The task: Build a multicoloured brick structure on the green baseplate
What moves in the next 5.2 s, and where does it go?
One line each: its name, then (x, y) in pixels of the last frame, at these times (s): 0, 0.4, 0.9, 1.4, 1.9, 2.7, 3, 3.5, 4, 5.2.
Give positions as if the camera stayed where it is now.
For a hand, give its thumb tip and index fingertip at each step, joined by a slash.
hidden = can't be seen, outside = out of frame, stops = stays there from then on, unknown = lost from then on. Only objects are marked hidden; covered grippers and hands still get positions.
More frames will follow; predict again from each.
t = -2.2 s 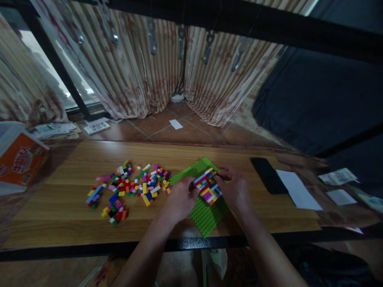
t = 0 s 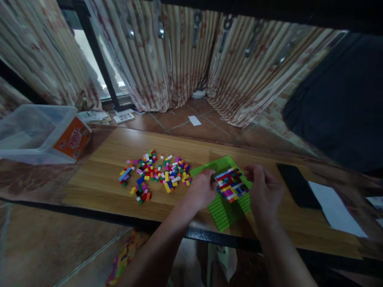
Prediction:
small yellow brick: hidden hidden hidden hidden (182, 180) (234, 171) (245, 172) (239, 174) (239, 173) (234, 168)
left hand: (215, 184)/(218, 175) (178, 156)/(181, 149) (134, 148)/(132, 146) (138, 148)/(136, 146) (145, 149)/(143, 146) (192, 160)/(191, 158) (212, 172)/(215, 172) (216, 175)/(219, 174) (216, 176)/(220, 175) (215, 179)/(220, 179)
right hand: (257, 166)/(244, 169) (195, 188)/(190, 187) (192, 187)/(188, 180) (188, 182)/(183, 181) (185, 181)/(182, 181) (233, 174)/(232, 173) (247, 175)/(245, 175) (241, 176)/(239, 177) (238, 177)/(241, 175) (239, 170)/(235, 173)

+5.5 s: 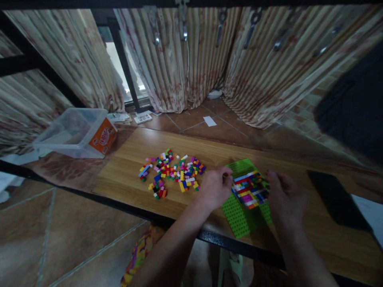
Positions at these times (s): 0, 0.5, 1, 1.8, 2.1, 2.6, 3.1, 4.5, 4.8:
small orange brick: (164, 194) (164, 194) (164, 197) (189, 178) (214, 175) (251, 179) (261, 181) (260, 176) (259, 176)
left hand: (230, 177)/(235, 176) (207, 159)/(212, 158) (152, 147)/(151, 145) (171, 148)/(168, 147) (197, 155)/(193, 152) (231, 169)/(226, 166) (238, 175)/(232, 170) (238, 182)/(239, 177) (237, 183)/(240, 178)
right hand: (270, 173)/(265, 173) (226, 181)/(222, 180) (164, 201)/(162, 193) (192, 183)/(185, 175) (219, 179)/(212, 174) (260, 182)/(250, 176) (270, 184)/(259, 178) (262, 180)/(260, 178) (259, 179)/(259, 176)

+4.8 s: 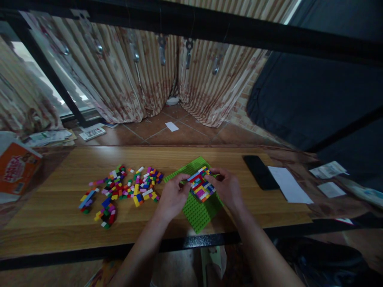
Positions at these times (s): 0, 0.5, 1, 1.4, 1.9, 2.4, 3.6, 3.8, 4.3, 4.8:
left hand: (190, 184)/(193, 179) (191, 185)/(194, 179) (191, 185)/(194, 179) (191, 185)/(195, 179) (189, 186)/(192, 178) (180, 183)/(184, 174) (93, 169)/(93, 168) (95, 170)/(96, 168) (100, 169)/(101, 169) (100, 168)/(101, 168)
right hand: (206, 176)/(208, 172) (206, 175)/(206, 173) (212, 167)/(207, 172) (203, 169)/(202, 170) (206, 174)/(205, 179) (206, 174)/(207, 178) (152, 205)/(150, 198) (144, 208)/(141, 201) (156, 186)/(152, 183) (150, 193)/(143, 192)

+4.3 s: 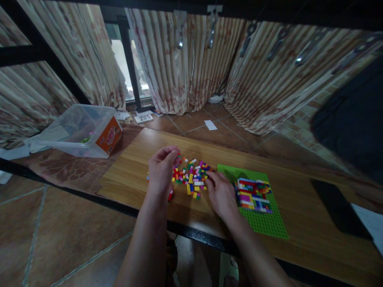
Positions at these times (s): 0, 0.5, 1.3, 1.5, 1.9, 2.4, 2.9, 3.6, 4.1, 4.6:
tiny orange brick: hidden hidden hidden hidden hidden hidden (202, 168) (214, 175) (223, 180) (234, 185)
left hand: (181, 150)/(178, 150) (182, 149)/(178, 149) (181, 149)/(178, 150) (182, 149)/(178, 150) (183, 151)/(180, 150) (186, 152)/(182, 150) (190, 152)/(185, 152) (216, 170)/(216, 171) (229, 181)/(228, 182) (241, 184)/(235, 187)
right hand: (209, 179)/(204, 175) (206, 184)/(199, 181) (203, 174)/(201, 173) (204, 177)/(201, 179) (201, 173)/(199, 175) (204, 173)/(200, 175) (205, 169)/(201, 170) (216, 173)/(212, 172) (222, 185)/(224, 183) (231, 187)/(227, 189)

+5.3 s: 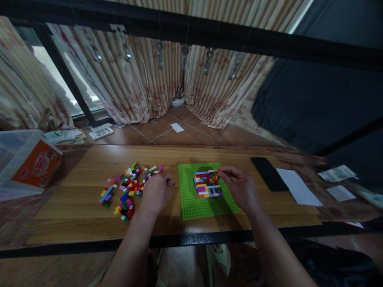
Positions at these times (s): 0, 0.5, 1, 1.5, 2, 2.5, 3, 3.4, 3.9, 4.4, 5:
tiny orange brick: (219, 173) (212, 176) (217, 175) (217, 175) hidden hidden hidden hidden hidden hidden hidden
left hand: (171, 181)/(174, 186) (174, 181)/(178, 186) (174, 180)/(178, 184) (176, 179)/(178, 184) (179, 171)/(177, 170) (162, 167)/(159, 167) (153, 171)/(153, 168) (160, 173)/(159, 169) (162, 176)/(163, 173) (174, 177)/(175, 174) (180, 178)/(176, 173)
right hand: (220, 172)/(217, 172) (213, 179)/(211, 179) (211, 178)/(213, 171) (211, 179)/(213, 170) (216, 171)/(214, 168) (172, 190)/(166, 189) (168, 189)/(166, 189) (166, 192)/(164, 192) (165, 191)/(164, 191) (176, 177)/(171, 173) (183, 177)/(177, 173)

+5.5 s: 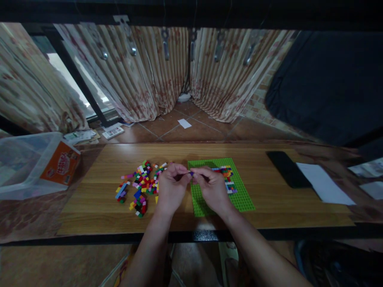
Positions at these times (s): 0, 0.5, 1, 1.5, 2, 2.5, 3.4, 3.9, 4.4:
small purple brick: (191, 174) (196, 171) (196, 170) (208, 166) (237, 174) (233, 175) (232, 172) (232, 172) hidden
left hand: (192, 175)/(188, 172) (196, 174)/(192, 169) (196, 173)/(194, 173) (200, 173)/(197, 167) (202, 179)/(203, 174) (205, 179)/(206, 175) (210, 182)/(212, 177) stops
right hand: (195, 174)/(188, 172) (199, 171)/(197, 170) (200, 171)/(197, 169) (212, 166)/(209, 164) (240, 176)/(236, 176) (234, 178)/(232, 177) (231, 177)/(233, 171) (231, 177)/(232, 173) (239, 165)/(237, 170)

